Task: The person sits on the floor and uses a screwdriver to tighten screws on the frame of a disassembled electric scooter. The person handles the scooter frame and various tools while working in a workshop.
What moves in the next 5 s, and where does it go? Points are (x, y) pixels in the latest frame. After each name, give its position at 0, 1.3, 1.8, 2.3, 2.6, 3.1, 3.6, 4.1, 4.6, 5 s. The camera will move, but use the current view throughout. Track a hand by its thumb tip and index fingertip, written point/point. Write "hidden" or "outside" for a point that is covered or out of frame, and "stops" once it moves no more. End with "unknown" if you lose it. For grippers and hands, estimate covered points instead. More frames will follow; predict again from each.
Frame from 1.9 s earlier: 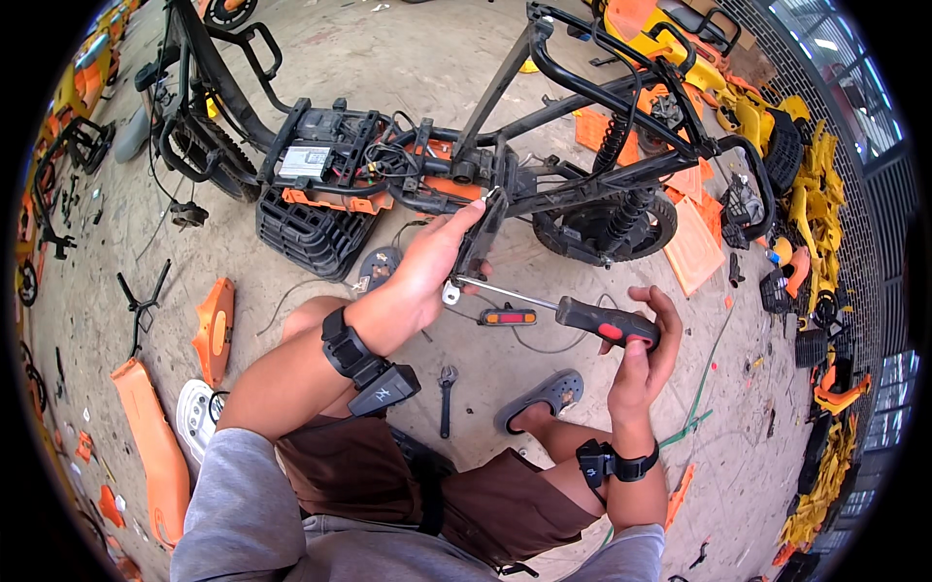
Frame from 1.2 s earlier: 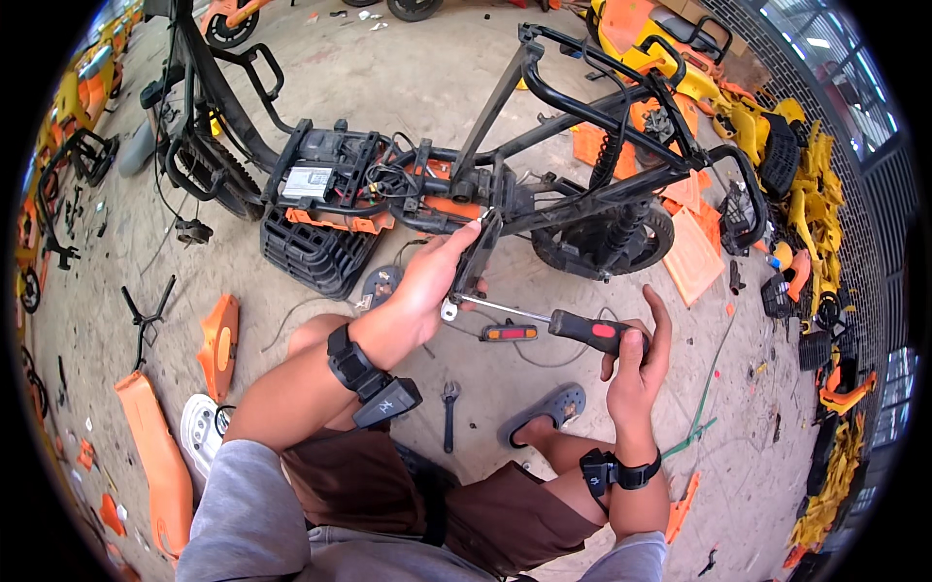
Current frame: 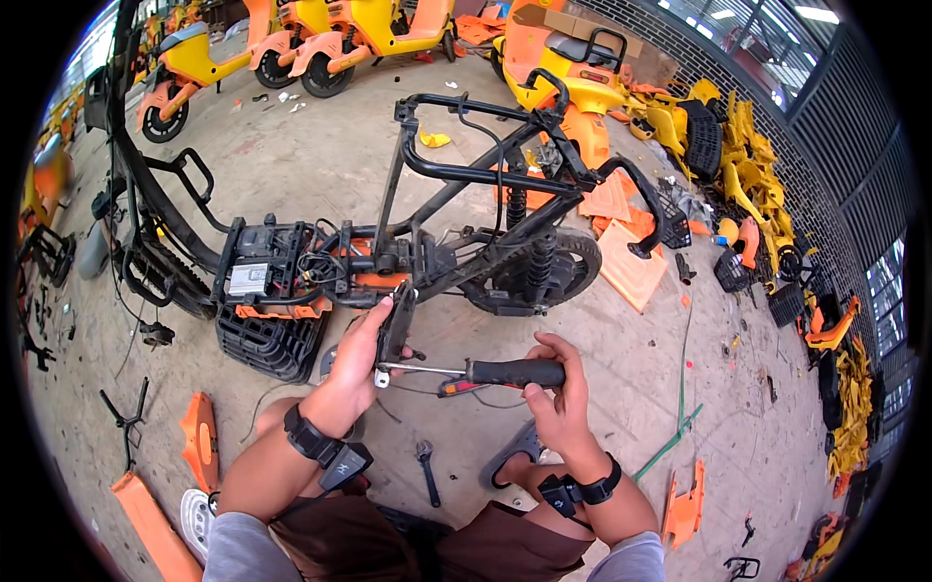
black and red screwdriver: (476, 372) (478, 372) (475, 373) (478, 373) (473, 372) (476, 377) (525, 366) (516, 347) stops
flat black part with metal tabs: (396, 330) (388, 329) (389, 325) (391, 328) (387, 330) (388, 323) (398, 321) (415, 326) stops
left hand: (385, 302)/(398, 318) (382, 293)/(391, 314) (382, 295)/(390, 314) (384, 298)/(390, 320) (380, 298)/(386, 320) (379, 293)/(387, 312) (384, 297)/(415, 301) (403, 308)/(422, 297) (396, 295)/(429, 307) (395, 292)/(430, 308)
right hand: (528, 378)/(542, 334) (538, 373)/(544, 338) (533, 375)/(544, 336) (531, 377)/(537, 344) (521, 377)/(533, 347) (527, 381)/(534, 367) (588, 387)/(594, 362) (572, 370)/(584, 352) stops

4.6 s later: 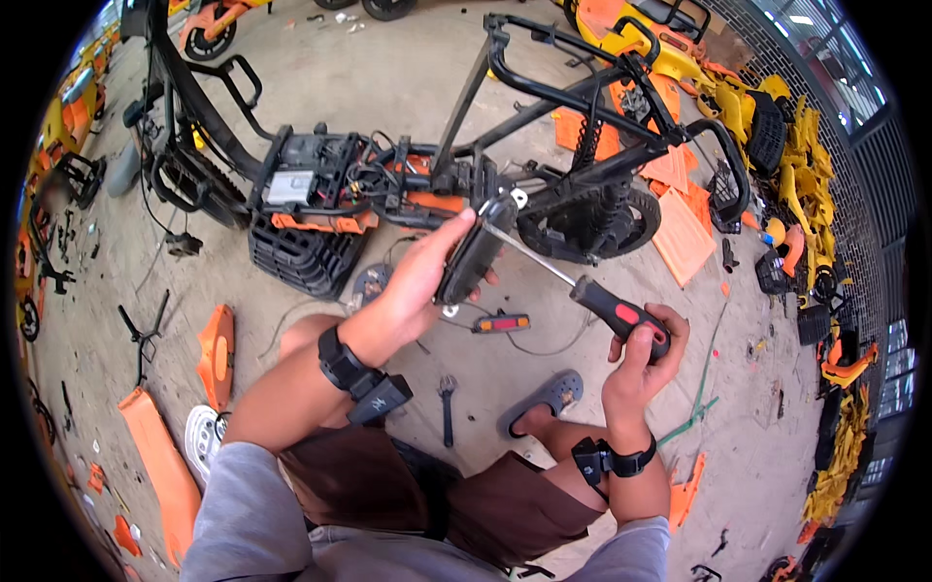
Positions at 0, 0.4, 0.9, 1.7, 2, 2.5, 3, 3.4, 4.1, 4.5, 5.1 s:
black and red screwdriver: (582, 290) (583, 290) (578, 287) (569, 282) stops
left hand: (463, 211)/(495, 230) (463, 208)/(496, 232) (466, 208)/(494, 238) (468, 211)/(483, 236) stops
right hand: (642, 323)/(653, 304) (645, 327)/(650, 306) (623, 328)/(644, 304) (640, 309)/(652, 276) (630, 313)/(656, 278) (630, 305)/(642, 275) (638, 301)/(641, 270) (631, 297)/(638, 270) (633, 306)/(649, 275) (634, 305)/(635, 279) (634, 310)/(648, 275)

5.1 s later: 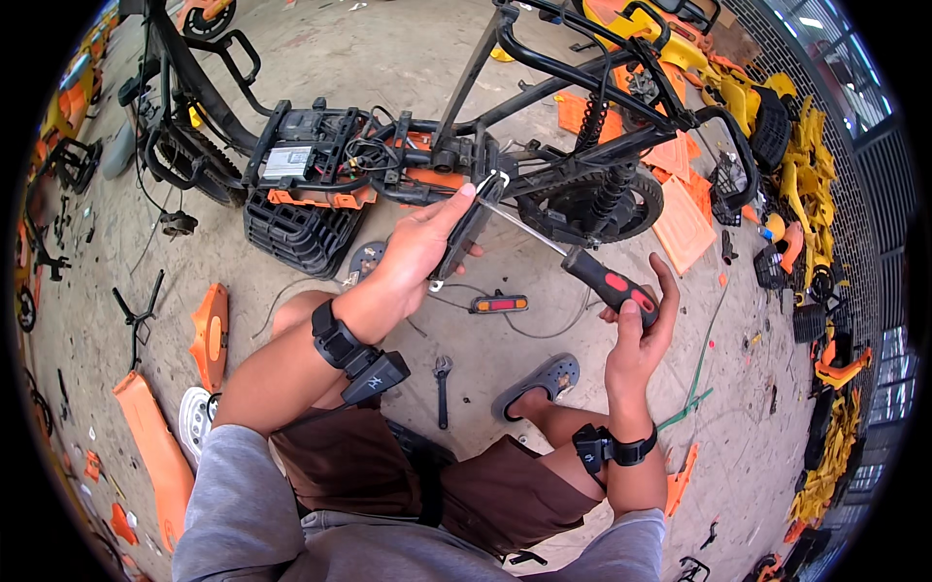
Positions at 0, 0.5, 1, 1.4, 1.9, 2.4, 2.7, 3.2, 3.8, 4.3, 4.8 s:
right hand: (639, 294)/(653, 259) (637, 293)/(648, 259) (636, 292)/(664, 258) (641, 288)/(651, 257) (638, 288)/(651, 257) (635, 291)/(651, 258) (633, 291)/(652, 256) (638, 296)/(664, 259) (638, 295)/(673, 256) (647, 294)/(662, 260) (632, 301)/(663, 259)

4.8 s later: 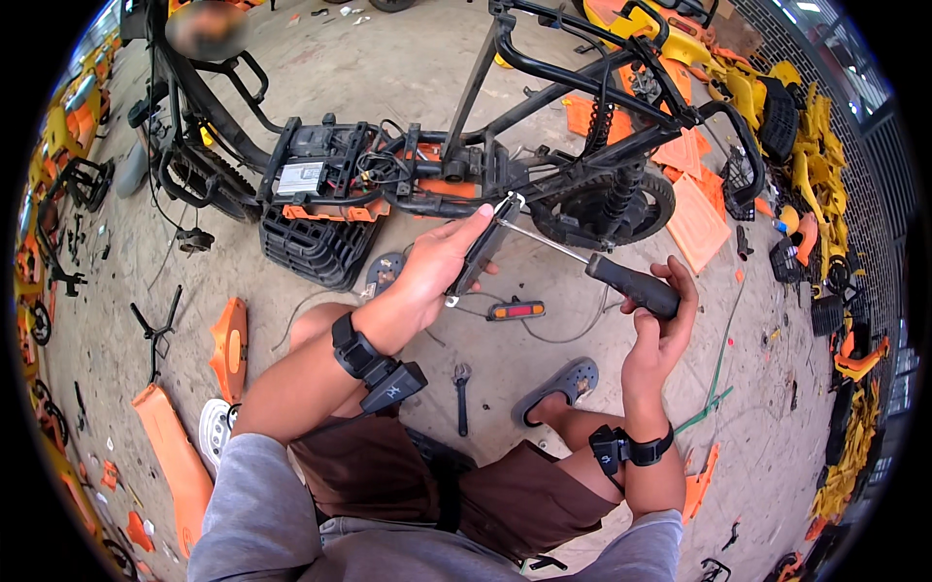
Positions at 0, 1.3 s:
black and red screwdriver: (597, 268) (578, 266)
right hand: (643, 302)/(673, 259) (634, 297)/(654, 254)

